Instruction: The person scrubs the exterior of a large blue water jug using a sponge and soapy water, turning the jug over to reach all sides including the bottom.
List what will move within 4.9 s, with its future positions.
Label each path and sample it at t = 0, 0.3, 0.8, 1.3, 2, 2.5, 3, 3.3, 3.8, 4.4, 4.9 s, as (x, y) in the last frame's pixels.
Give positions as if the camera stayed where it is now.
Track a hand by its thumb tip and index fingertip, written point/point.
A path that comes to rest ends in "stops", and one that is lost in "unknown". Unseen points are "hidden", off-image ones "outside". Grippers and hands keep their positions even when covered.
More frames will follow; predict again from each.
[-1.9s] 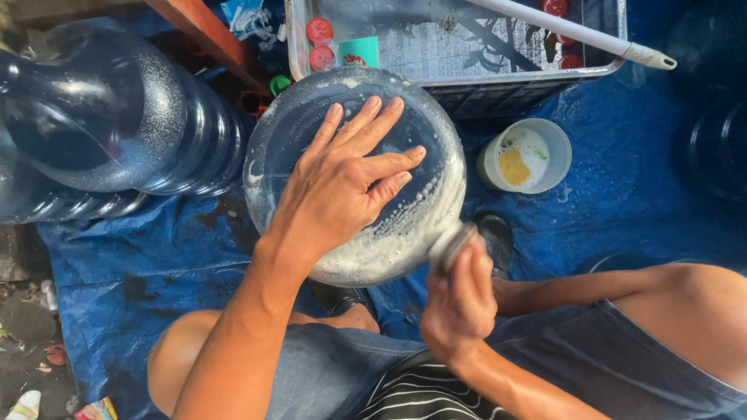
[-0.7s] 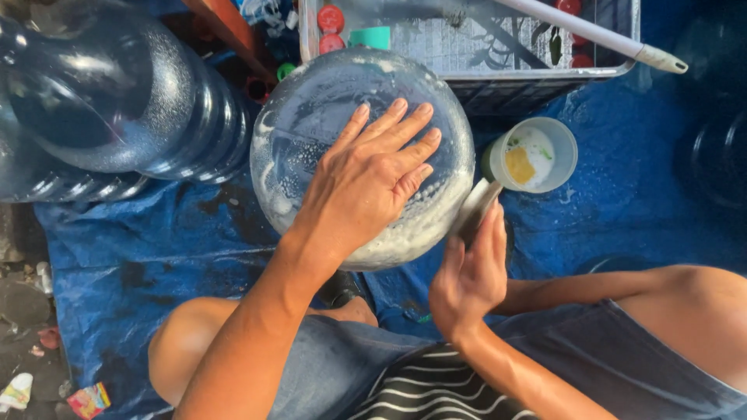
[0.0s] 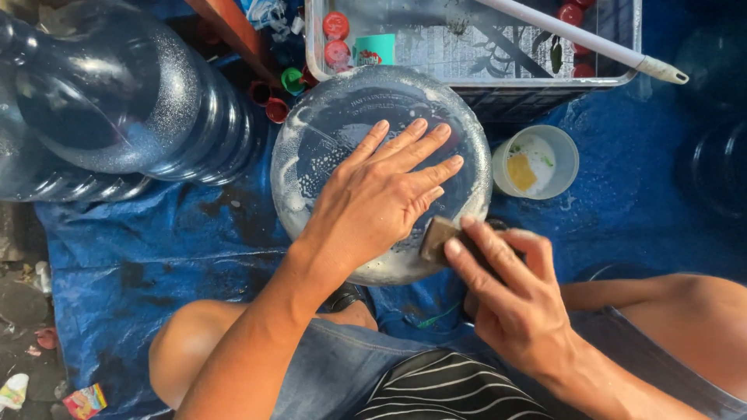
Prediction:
large blue water jug: (381, 175) (383, 175) (373, 170) (369, 168) (379, 174) (381, 181) (378, 178) (366, 171) (370, 169) (367, 174) (356, 170)
small wooden scrub brush: (445, 243) (439, 252) (496, 195) (475, 228) (479, 179) (434, 231) (479, 181) (482, 213) (464, 242) (417, 245) (476, 193)
left hand: (435, 189)/(461, 160) (436, 193)/(464, 165) (427, 178)/(449, 149) (420, 175)/(442, 143) (414, 180)/(445, 148) (402, 191)/(445, 158) (412, 179)/(442, 152) (401, 166)/(427, 139) (428, 181)/(430, 139) (419, 184)/(433, 157) (411, 180)/(416, 137)
right hand: (485, 277)/(451, 247) (475, 289)/(444, 259) (495, 227)/(506, 200) (466, 252)/(492, 224) (511, 204)/(482, 182) (463, 265)/(442, 234) (497, 214)/(485, 189) (474, 243)/(498, 212) (464, 267)/(480, 245) (456, 278)/(426, 248) (472, 226)/(491, 190)

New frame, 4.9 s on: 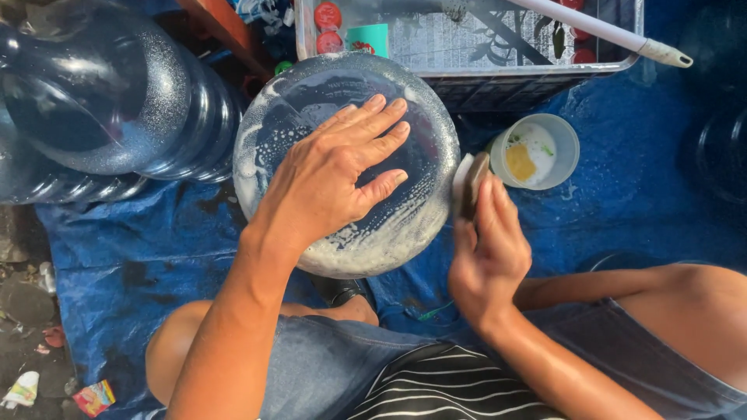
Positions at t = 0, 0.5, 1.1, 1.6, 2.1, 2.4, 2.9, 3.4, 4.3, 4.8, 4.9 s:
large blue water jug: (347, 165) (342, 166) (350, 173) (352, 171) (347, 169) (340, 166) (347, 173) (349, 178) (348, 181) (343, 173) (345, 173)
small wooden scrub brush: (472, 186) (453, 226) (420, 222) (427, 206) (471, 190) (460, 208) (421, 242) (451, 169) (474, 170) (457, 230) (468, 205)
left hand: (403, 174)/(407, 129) (404, 176)/(410, 136) (408, 183)/(420, 155) (405, 174)/(422, 153) (404, 172)/(415, 150) (394, 162)/(406, 142) (406, 186)/(422, 163) (409, 190)/(424, 175) (407, 195)/(419, 184) (403, 184)/(415, 166) (408, 182)/(417, 165)
right hand: (468, 219)/(486, 181) (446, 246)/(467, 224) (472, 251)/(430, 226) (458, 247)/(436, 210) (478, 224)/(483, 195) (453, 235)/(476, 205) (444, 264)/(428, 246) (470, 208)/(461, 174) (487, 209)/(486, 173) (451, 254)/(472, 227) (456, 234)/(486, 206)

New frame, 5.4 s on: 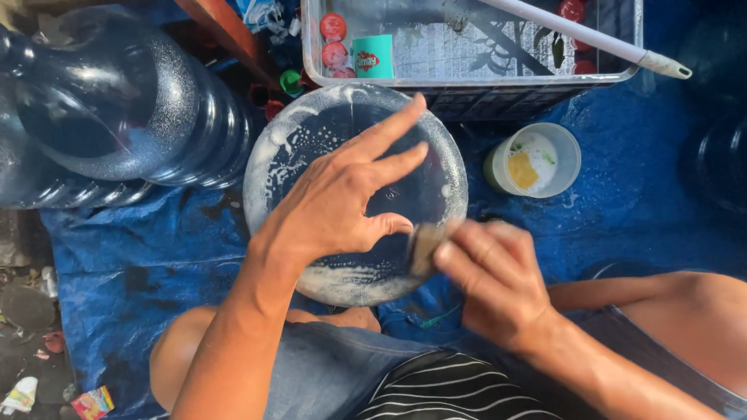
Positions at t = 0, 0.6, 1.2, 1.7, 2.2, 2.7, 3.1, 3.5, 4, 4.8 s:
large blue water jug: (356, 195) (362, 198) (363, 194) (357, 185) (357, 182) (373, 173) (364, 199) (363, 202) (367, 199) (363, 187)
small wooden scrub brush: (428, 250) (429, 259) (437, 272) (477, 223) (455, 260) (457, 205) (443, 246) (457, 203) (433, 248) (485, 217)
left hand: (407, 234)/(427, 144) (409, 236)/(437, 187) (412, 236)/(438, 190) (417, 216)/(429, 168) (422, 207)/(429, 159) (426, 219)/(448, 167) (402, 257)/(425, 171) (406, 268)/(425, 176) (402, 262)/(430, 175) (414, 238)/(422, 155)
right hand: (465, 277)/(444, 253) (465, 270)/(450, 240) (460, 296)/(446, 276) (464, 249)/(496, 224) (446, 279)/(468, 261) (480, 237)/(466, 210) (469, 289)/(458, 241) (463, 295)/(474, 200) (468, 287)/(444, 256) (480, 245)/(501, 217)

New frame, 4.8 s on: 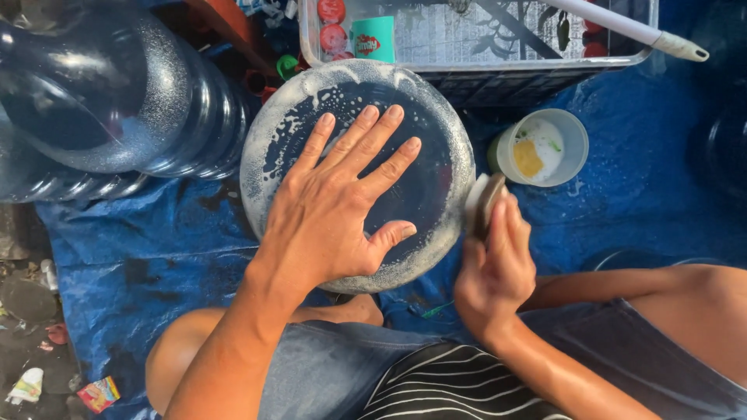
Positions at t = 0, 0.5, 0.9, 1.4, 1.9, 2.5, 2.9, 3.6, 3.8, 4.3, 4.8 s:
large blue water jug: (357, 176) (352, 166) (351, 164) (336, 162) (346, 150) (361, 150) (364, 150) (377, 155) (383, 173) (376, 173) (377, 177)
small wooden scrub brush: (484, 207) (482, 194) (529, 150) (528, 146) (464, 194) (477, 176) (488, 185) (463, 206) (506, 176) (462, 220) (433, 201)
left hand: (411, 229)/(419, 142) (418, 203)/(407, 117) (418, 186)/(382, 98) (395, 175)/(369, 100) (410, 152)/(384, 81) (428, 156)/(405, 85) (430, 154)/(406, 82) (440, 171)/(427, 94) (442, 209)/(438, 115) (425, 186)/(434, 118) (410, 167)/(430, 114)
right hand: (479, 235)/(501, 206) (473, 220)/(497, 190) (528, 183)/(535, 147) (540, 161)/(536, 143) (474, 221)/(474, 196) (479, 222)/(477, 198) (479, 216)/(502, 187) (485, 238)/(483, 216) (518, 209)/(517, 179) (495, 271)/(478, 225) (485, 247)/(448, 207)

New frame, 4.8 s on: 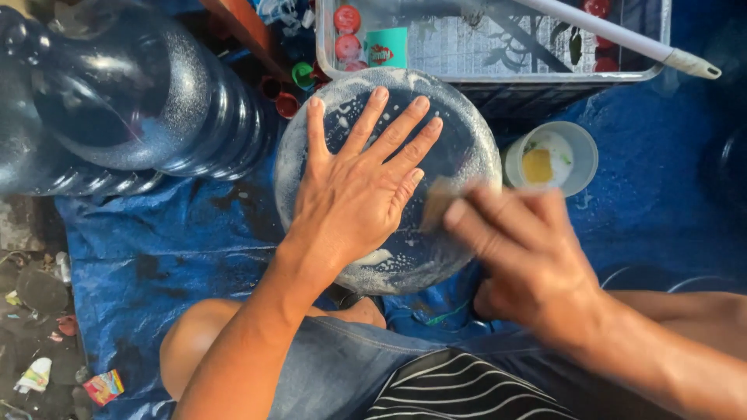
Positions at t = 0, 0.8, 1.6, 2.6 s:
large blue water jug: (388, 181) (388, 178) (380, 167) (360, 168)
small wooden scrub brush: (442, 205) (489, 178) (482, 233) (448, 209)
left hand: (420, 172)/(441, 120) (419, 169)/(440, 120) (410, 152)/(430, 101) (397, 171)/(441, 142)
right hand: (494, 252)/(457, 212) (517, 205)/(495, 184) (467, 261)/(494, 241) (474, 237)/(467, 216)

